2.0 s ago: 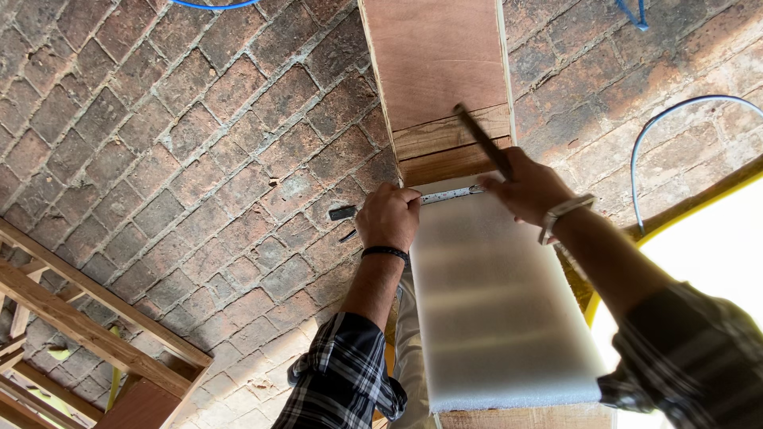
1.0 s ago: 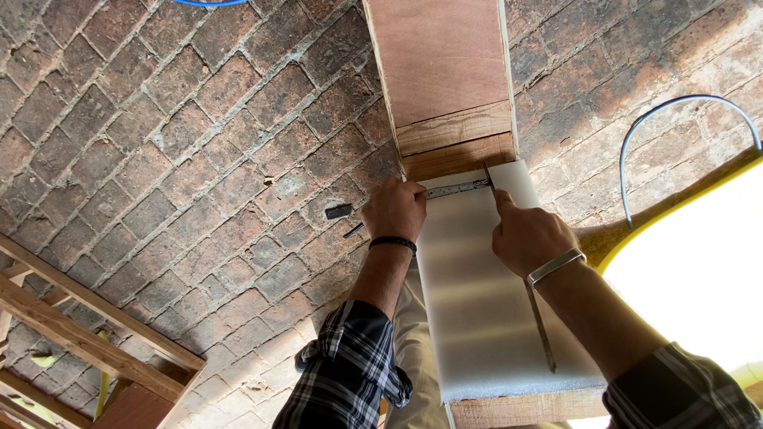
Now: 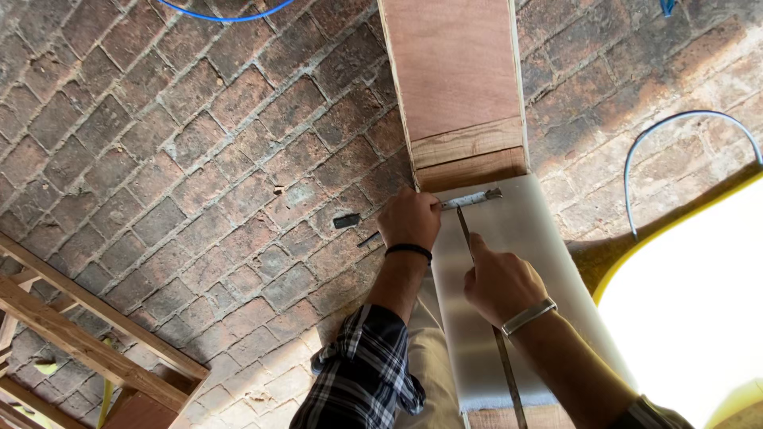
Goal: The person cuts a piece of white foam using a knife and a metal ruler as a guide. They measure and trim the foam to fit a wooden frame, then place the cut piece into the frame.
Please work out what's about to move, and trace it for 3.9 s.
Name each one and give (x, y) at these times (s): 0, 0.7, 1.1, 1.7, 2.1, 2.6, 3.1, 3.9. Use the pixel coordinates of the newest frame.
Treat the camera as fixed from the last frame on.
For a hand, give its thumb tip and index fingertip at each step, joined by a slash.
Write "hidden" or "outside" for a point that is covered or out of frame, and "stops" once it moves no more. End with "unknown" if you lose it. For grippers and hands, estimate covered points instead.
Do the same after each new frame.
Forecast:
long metal hacksaw blade knife: (494, 322) (491, 331) (493, 317) outside outside (531, 420) outside outside
tape measure: (451, 204) (450, 204) (446, 204) (497, 347) (491, 342) (501, 345) (506, 359) (494, 362)
left hand: (437, 204)/(431, 206) (433, 205)/(431, 207) (428, 206)/(432, 211) (472, 338)/(469, 340) (471, 342)/(473, 344) (478, 348)/(472, 343) (483, 356)/(477, 361) (471, 359)/(469, 360)
right hand: (475, 268)/(476, 235) (470, 269)/(475, 244) (476, 273)/(474, 253) (608, 423)/(602, 366) (555, 399)/(542, 361) outside/(532, 361) (623, 419)/(615, 360) outside/(601, 386)

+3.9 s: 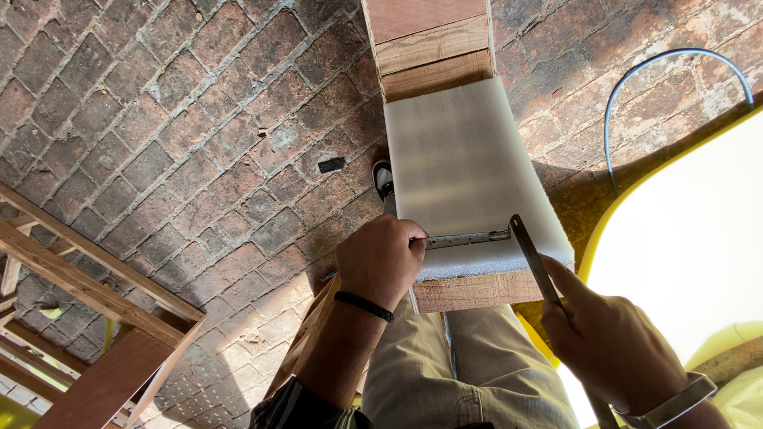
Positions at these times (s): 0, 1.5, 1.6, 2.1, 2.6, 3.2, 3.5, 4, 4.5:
long metal hacksaw blade knife: (556, 307) (481, 294) (461, 277) (457, 278) (471, 285) (489, 170) (496, 152) (490, 131) (485, 151)
tape measure: (444, 242) (443, 239) (441, 231) (443, 239) (441, 209) (427, 145) (420, 118) (410, 76) (410, 76)
left hand: (421, 239)/(420, 242) (419, 234)/(416, 236) (415, 234)/(415, 240) (415, 238)/(415, 241) (410, 209)/(411, 213) (419, 68)/(404, 60) (435, 68)/(441, 48) (472, 148)/(472, 114) (459, 143)/(460, 114)
right hand: (545, 310)/(546, 264) (499, 348)/(496, 278) (476, 341)/(479, 279) (470, 342)/(480, 284) (487, 331)/(482, 271) (507, 214)/(496, 196) (515, 221)/(528, 189) (510, 205)/(512, 170) (502, 219)/(501, 182)

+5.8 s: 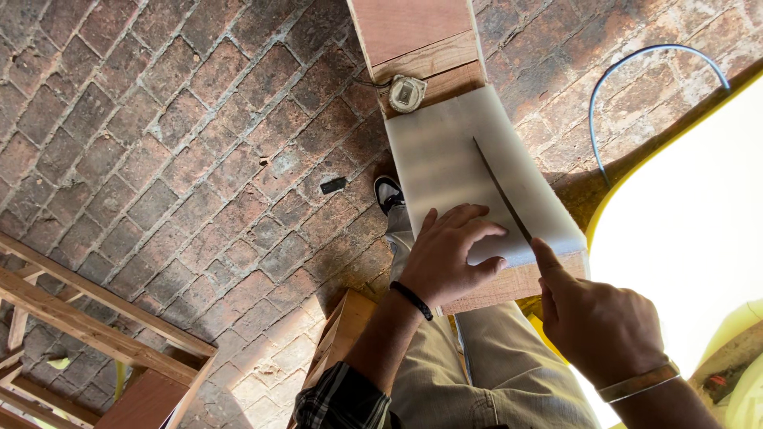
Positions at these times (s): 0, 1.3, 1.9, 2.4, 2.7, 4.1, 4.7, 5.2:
long metal hacksaw blade knife: (505, 198) (497, 190) (473, 164) (435, 150) (442, 148) (424, 147) (427, 171) (440, 197)
left hand: (502, 266)/(499, 234) (492, 251)/(490, 229) (420, 157)/(419, 133) (400, 129)/(408, 110) (399, 147)/(414, 135) (398, 143)/(414, 128) (395, 160)/(408, 140) (427, 212)/(419, 186)
right hand: (543, 288)/(534, 242) (537, 286)/(527, 237) (512, 252)/(510, 207) (464, 214)/(461, 185) (473, 212)/(470, 183) (447, 217)/(444, 183) (454, 243)/(445, 200) (468, 278)/(467, 242)

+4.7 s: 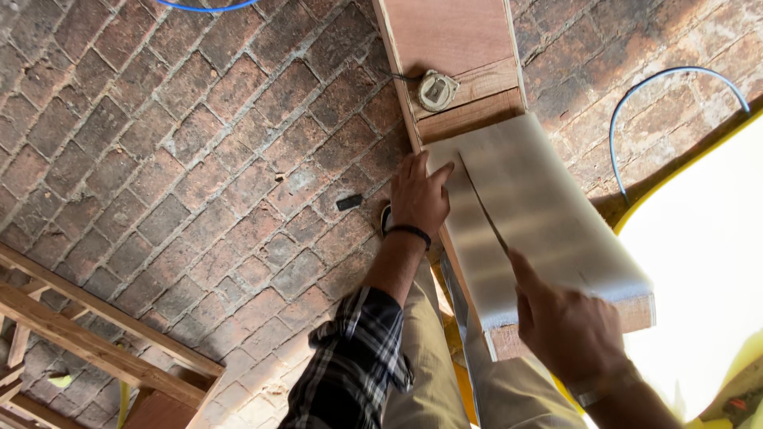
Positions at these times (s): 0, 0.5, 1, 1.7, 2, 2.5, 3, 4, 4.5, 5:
long metal hacksaw blade knife: (485, 209) (501, 236) (503, 241) (516, 281) (545, 352) (507, 258) (484, 200) (526, 298) (634, 215) (626, 180)
white foam strip: hidden hidden hidden hidden hidden hidden hidden hidden (516, 216) (492, 216)
left hand: (436, 189)/(449, 169) (477, 247)/(465, 219) (515, 333)/(513, 297) (489, 297)/(507, 297) (484, 295)/(504, 299) (481, 289)/(503, 295) (476, 279)/(495, 287) (481, 284)/(494, 289) (571, 316)/(553, 268) (500, 155)/(483, 121)
right hand: (517, 287)/(506, 240) (535, 325)/(533, 286) (540, 320)/(536, 285) (561, 400)/(554, 348) outside/(588, 383) (538, 351)/(533, 311) (506, 257)/(502, 217) (573, 413)/(564, 355) (670, 318)/(688, 273) (640, 267)/(656, 226)

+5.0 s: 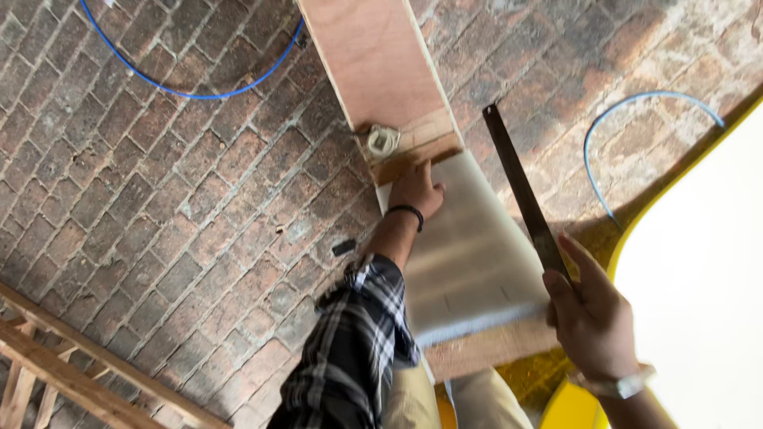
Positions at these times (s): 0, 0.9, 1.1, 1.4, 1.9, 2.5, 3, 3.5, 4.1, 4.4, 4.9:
long metal hacksaw blade knife: (525, 197) (564, 151) (594, 184) (603, 262) (727, 325) (605, 197) (420, 89) (365, 53) (384, 66) stops
tape measure: (383, 142) (383, 142) (383, 142) (383, 142) (383, 142) (383, 142) (383, 142) (383, 142) (432, 171) (472, 197) (472, 196)
white foam strip: (447, 244) (449, 224) (447, 264) (460, 286) (383, 219) (241, 182) (260, 154) stops
left hand: (446, 188)/(429, 160) (460, 224)/(450, 223) (460, 301)/(436, 289) (472, 359)/(425, 355) (250, 344)/(172, 346) (137, 284)/(167, 301) (405, 213)/(363, 188) (434, 236)/(399, 225) (416, 195)/(412, 191) (457, 218)/(455, 221) (458, 213)/(455, 216)
right hand: (549, 274)/(560, 235) (589, 253)/(591, 235) (607, 277)/(605, 257) (608, 328)/(600, 303) (695, 366)/(680, 334) (605, 298)/(590, 281) (471, 162)/(470, 154) (413, 101)/(416, 75) (426, 175)/(422, 146) (467, 214)/(466, 202) (473, 210)/(461, 198)

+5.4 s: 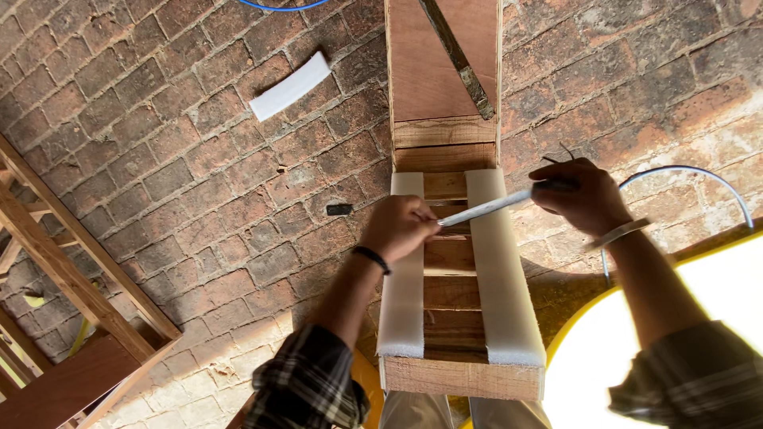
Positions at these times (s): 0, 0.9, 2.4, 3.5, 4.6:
tape measure: (554, 188) (545, 238) (574, 330) (571, 362) hidden
left hand: (440, 227)/(436, 227) (419, 226)/(424, 227) (420, 305)/(421, 306) (473, 317)/(460, 251) unknown
right hand: (526, 203)/(524, 186) (510, 225)/(523, 226) (525, 308)/(537, 310) (512, 333)/(511, 275) unknown

